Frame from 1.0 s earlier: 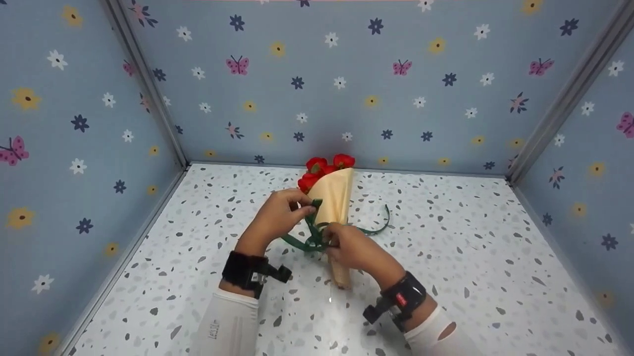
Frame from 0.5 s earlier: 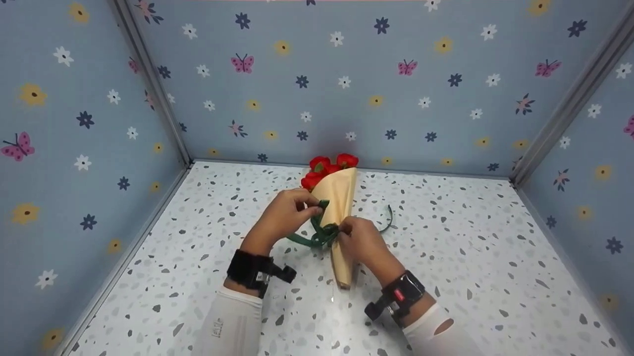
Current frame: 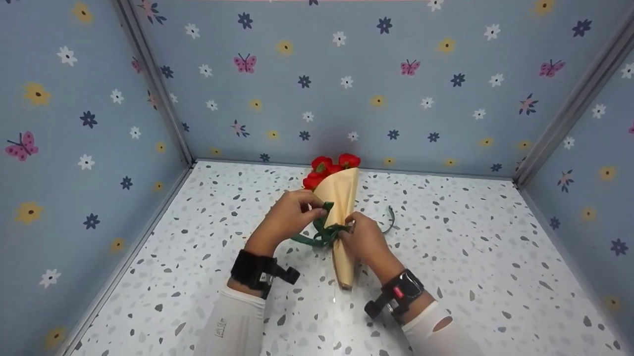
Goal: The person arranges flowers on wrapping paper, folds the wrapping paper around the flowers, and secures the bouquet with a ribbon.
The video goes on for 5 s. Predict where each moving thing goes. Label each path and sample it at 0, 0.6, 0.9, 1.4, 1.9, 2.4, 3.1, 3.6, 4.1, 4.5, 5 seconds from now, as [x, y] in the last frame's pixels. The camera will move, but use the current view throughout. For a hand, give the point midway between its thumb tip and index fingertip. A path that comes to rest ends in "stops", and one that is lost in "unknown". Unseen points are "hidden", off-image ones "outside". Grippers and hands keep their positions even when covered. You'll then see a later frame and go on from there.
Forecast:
right hand: [335, 224] [335, 230] [334, 227] [334, 225] [334, 226] [338, 220] [334, 223] [336, 215] [336, 214] [332, 221] [342, 212]

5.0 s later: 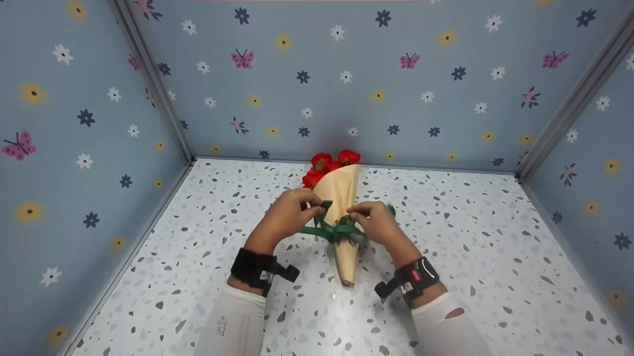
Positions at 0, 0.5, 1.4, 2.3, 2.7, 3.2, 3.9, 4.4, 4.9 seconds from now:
green ribbon: [338, 229] [340, 226] [342, 231] [343, 232] [344, 232] [348, 233] [355, 234] [351, 238] [350, 238]
left hand: [317, 207] [304, 201] [282, 220] [278, 226] [278, 224] [331, 215] [345, 223] [326, 238] [309, 241]
right hand: [342, 209] [359, 205] [395, 224] [401, 228] stops

